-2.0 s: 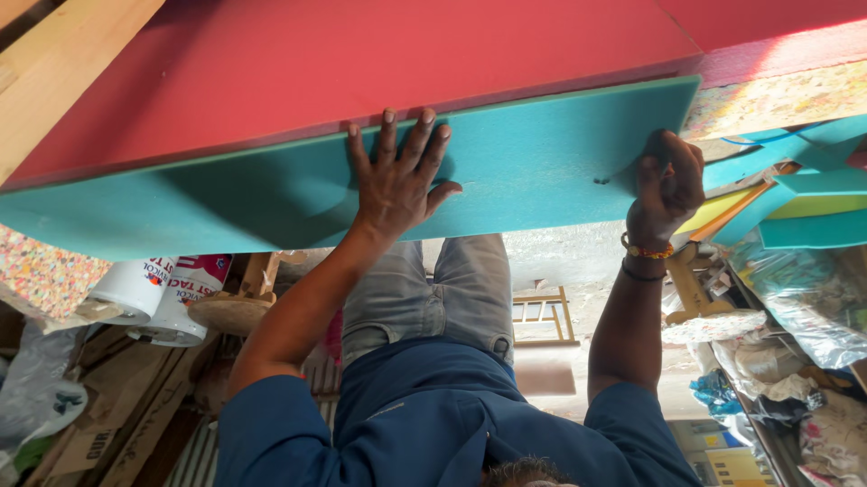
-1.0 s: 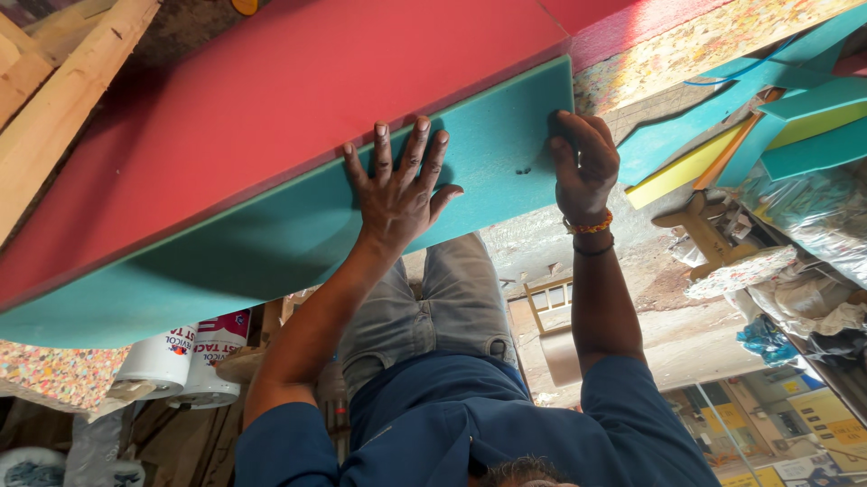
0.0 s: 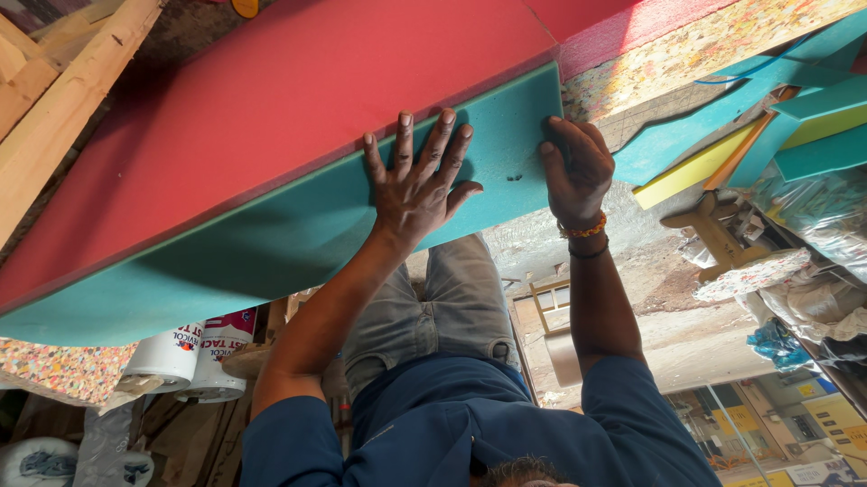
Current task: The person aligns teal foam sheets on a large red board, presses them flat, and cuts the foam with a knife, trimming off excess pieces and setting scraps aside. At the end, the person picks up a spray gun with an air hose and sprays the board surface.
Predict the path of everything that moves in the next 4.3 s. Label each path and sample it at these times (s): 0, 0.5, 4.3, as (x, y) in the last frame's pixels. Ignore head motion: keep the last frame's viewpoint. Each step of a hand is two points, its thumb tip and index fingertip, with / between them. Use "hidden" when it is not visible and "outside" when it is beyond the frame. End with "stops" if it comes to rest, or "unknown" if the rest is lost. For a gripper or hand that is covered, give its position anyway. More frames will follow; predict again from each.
long teal foam sheet: (305, 230) (302, 228) (365, 169)
left hand: (483, 189)/(466, 132) (482, 184)/(464, 131) (22, 270)/outside
right hand: (548, 145)/(553, 119) (547, 140)/(552, 116) (302, 157)/(306, 119)

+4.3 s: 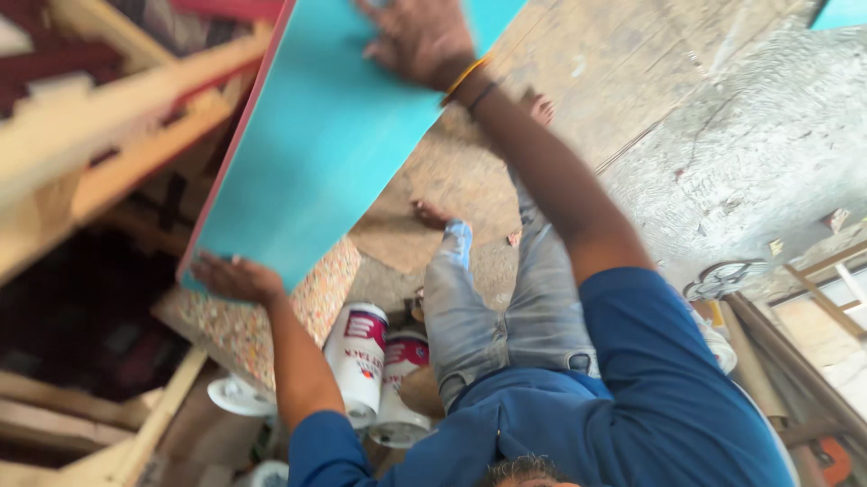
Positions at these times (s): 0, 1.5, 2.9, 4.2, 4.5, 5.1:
left hand: (231, 253)/(195, 250) outside (702, 28)/(665, 43) unknown
right hand: (377, 57)/outside outside/(862, 58) outside outside unknown

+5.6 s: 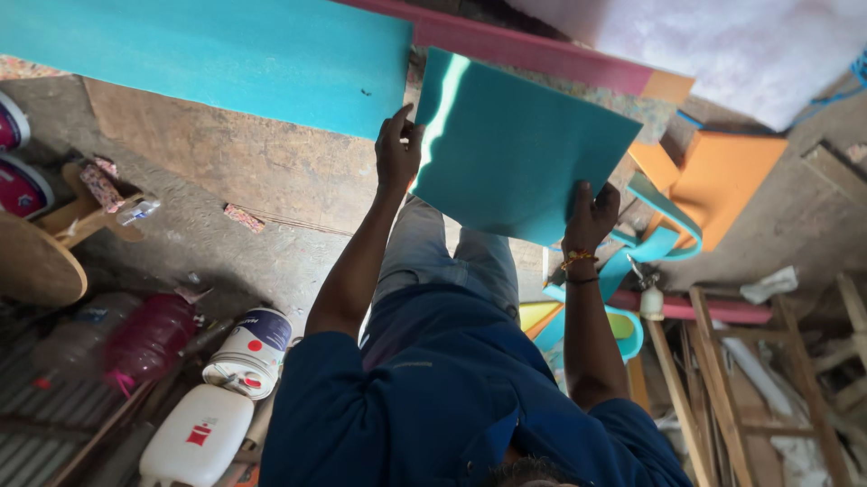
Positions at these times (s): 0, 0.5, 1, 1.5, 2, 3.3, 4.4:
teal foam piece with tapering tail: (518, 149) (520, 130) (518, 137) (516, 138) (512, 141) (477, 137) (474, 117)
left hand: (422, 126)/(413, 104) (422, 118)/(412, 100) (426, 125)/(415, 107) (422, 124)/(413, 108) (417, 122)/(410, 110) (395, 121)/(387, 114) (516, 115)/(520, 63)
right hand: (586, 186)/(593, 183) (582, 163)/(589, 161) (581, 169)/(587, 167) (579, 168)/(586, 164) (579, 166)/(588, 164) (560, 154)/(587, 141) (550, 145)/(577, 130)

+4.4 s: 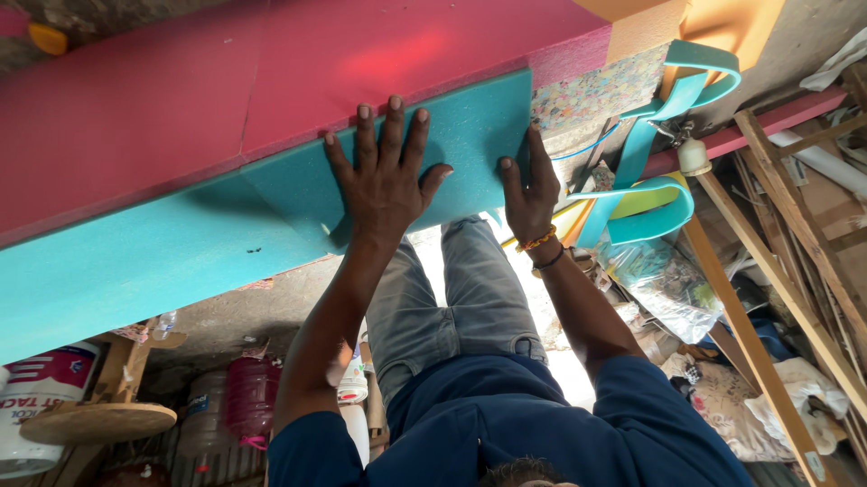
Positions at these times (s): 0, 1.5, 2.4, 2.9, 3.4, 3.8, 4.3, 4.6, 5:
teal foam piece with tapering tail: (400, 162) (453, 181) stops
long knife with orange handle: hidden hidden hidden hidden (526, 211) (534, 223) (518, 238) (554, 217) (586, 171)
left hand: (447, 168)/(418, 115) (303, 177)/(237, 126) unknown
right hand: (507, 161)/(533, 128) (378, 153)/(391, 94) unknown

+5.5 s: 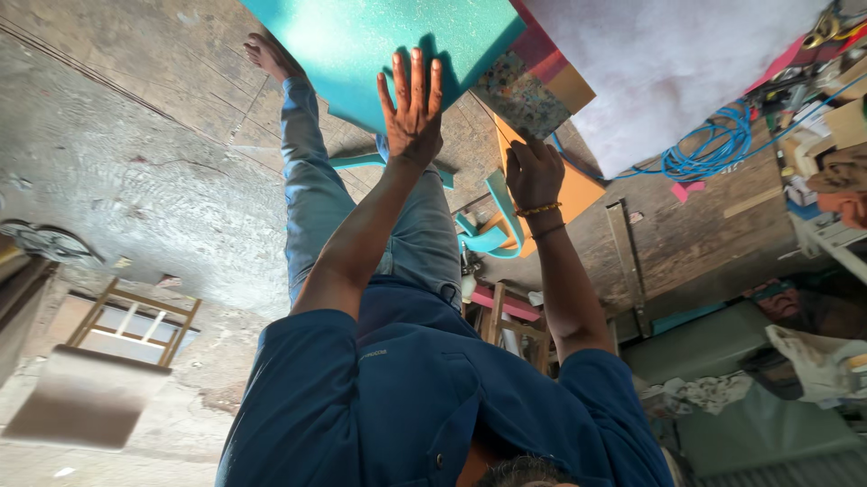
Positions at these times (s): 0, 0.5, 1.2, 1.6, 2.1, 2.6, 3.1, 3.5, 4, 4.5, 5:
teal foam piece with tapering tail: (386, 47) (386, 47) (386, 47) (386, 47) (386, 47) (355, 15) (344, 1) outside outside outside outside
long knife with orange handle: (512, 135) (505, 122) (488, 108) (471, 92) (444, 67) (442, 69) (410, 47) (384, 26) outside outside outside
left hand: (425, 104)/(435, 58) (441, 102)/(441, 65) (442, 105)/(438, 67) (442, 105)/(440, 67) (358, 59)/(291, 28) (256, 18)/(253, 27) (258, 25)/(258, 34) (264, 21)/(264, 39) (261, 20)/(266, 40) (256, 20)/(262, 43) (248, 23)/(248, 49)
right hand: (510, 151)/(512, 145) (515, 144)/(517, 132) (516, 136)/(517, 131) (501, 121)/(503, 116) (481, 96)/(481, 87) (489, 118)/(493, 110) (460, 100)/(464, 95) (456, 86)/(457, 82) (426, 52)/(425, 44) (412, 38)/(410, 27) (471, 98)/(472, 93)

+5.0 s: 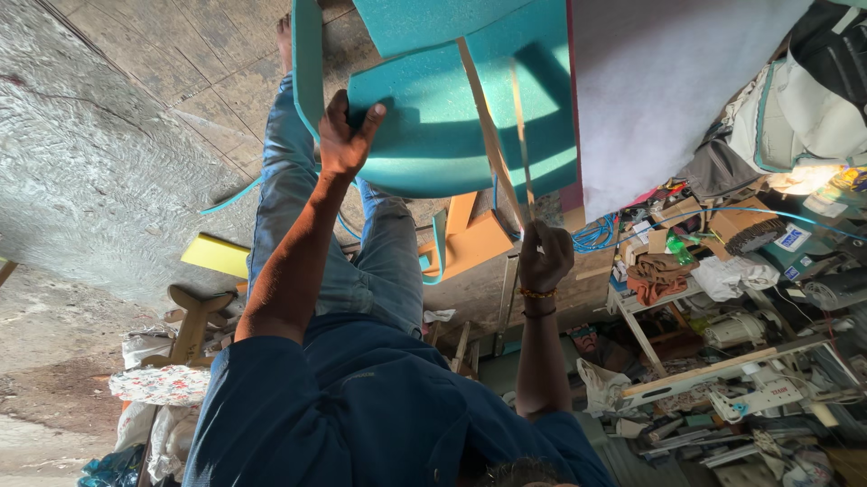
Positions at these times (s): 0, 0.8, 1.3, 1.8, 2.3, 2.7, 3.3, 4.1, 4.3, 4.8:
teal foam offcut: (420, 124) (408, 183) (399, 187) (478, 261) (552, 263) (553, 251) (558, 249) stops
long knife with orange handle: (523, 142) hidden hidden outside stops
left hand: (383, 106)/(361, 115) (357, 188)/(355, 167) (329, 184)/(328, 162) (411, 207)/(420, 182) (529, 215)/(531, 199) (532, 208)/(530, 199) (533, 204)/(531, 196) (555, 203)/(566, 183) (558, 228)/(576, 207) (535, 225)/(555, 191)

